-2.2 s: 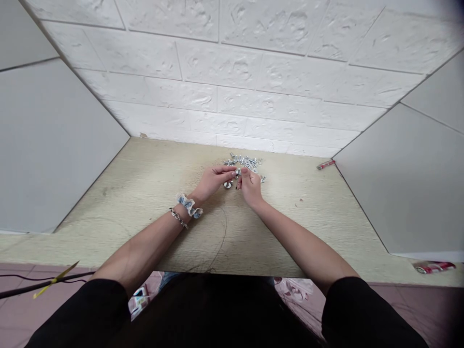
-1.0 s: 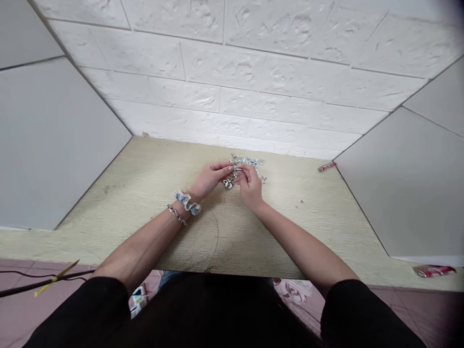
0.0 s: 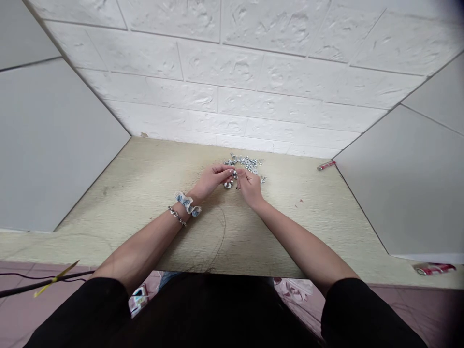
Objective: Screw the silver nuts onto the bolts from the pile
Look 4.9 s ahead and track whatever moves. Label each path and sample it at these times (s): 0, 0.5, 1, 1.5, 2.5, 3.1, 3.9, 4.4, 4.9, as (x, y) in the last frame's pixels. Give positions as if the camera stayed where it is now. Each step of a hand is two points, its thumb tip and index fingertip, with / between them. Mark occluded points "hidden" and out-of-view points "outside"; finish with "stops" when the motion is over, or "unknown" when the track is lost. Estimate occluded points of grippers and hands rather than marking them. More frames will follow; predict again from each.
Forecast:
right hand: (238, 169)/(239, 184) (240, 168)/(240, 187) (234, 172)/(232, 173) (234, 172)/(233, 171) (240, 169)/(242, 188) (236, 171)/(235, 174) (237, 170)/(240, 185) (239, 169)/(237, 184) (234, 173)/(233, 174)

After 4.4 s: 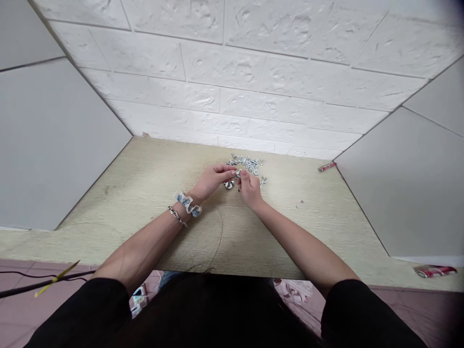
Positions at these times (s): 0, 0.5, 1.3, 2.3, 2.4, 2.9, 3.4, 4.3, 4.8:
right hand: (241, 170)/(238, 184) (235, 174)/(234, 174) (239, 170)/(238, 182) (236, 172)/(234, 172) (237, 171)/(235, 172) (237, 170)/(236, 173) (239, 168)/(239, 181) (242, 167)/(243, 186) (242, 168)/(240, 182)

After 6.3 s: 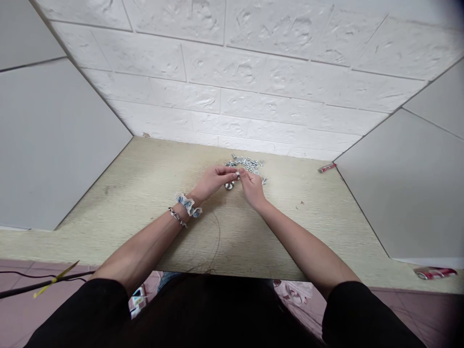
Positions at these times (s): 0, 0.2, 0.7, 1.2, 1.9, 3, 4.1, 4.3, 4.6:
right hand: (240, 168)/(246, 184) (241, 167)/(248, 184) (245, 168)/(248, 185) (241, 172)/(240, 171) (239, 171)/(236, 174) (240, 169)/(243, 185) (235, 174)/(233, 176) (235, 175)/(233, 175) (234, 174)/(232, 179)

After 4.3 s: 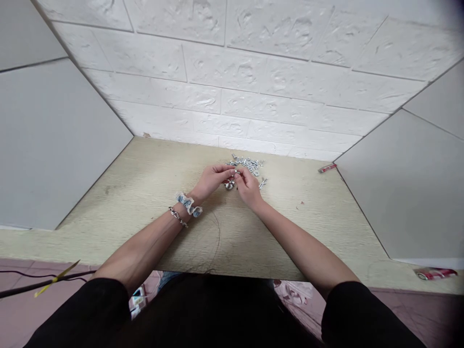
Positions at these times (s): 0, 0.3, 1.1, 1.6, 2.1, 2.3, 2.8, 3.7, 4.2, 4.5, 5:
left hand: (238, 171)/(238, 169) (238, 170)/(237, 169) (237, 170)/(236, 172) (237, 169)/(234, 175) (237, 170)/(232, 176) stops
right hand: (235, 175)/(233, 175) (234, 174)/(233, 179) (233, 174)/(232, 187) (229, 178)/(234, 188) (229, 178)/(234, 189) (230, 179)/(234, 189) (229, 180)/(233, 190) (232, 177)/(234, 186) (229, 180)/(236, 183) (230, 178)/(231, 185) (228, 179)/(231, 186)

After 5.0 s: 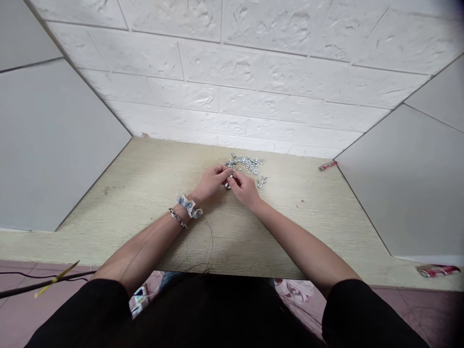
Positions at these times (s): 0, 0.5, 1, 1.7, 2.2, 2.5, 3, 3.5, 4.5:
right hand: (228, 178)/(230, 185) (232, 174)/(230, 188) (229, 178)/(231, 178) (232, 174)/(233, 184) (229, 179)/(231, 175) (230, 176)/(232, 182) (231, 173)/(233, 184) (228, 179)/(232, 173) (230, 175)/(232, 176)

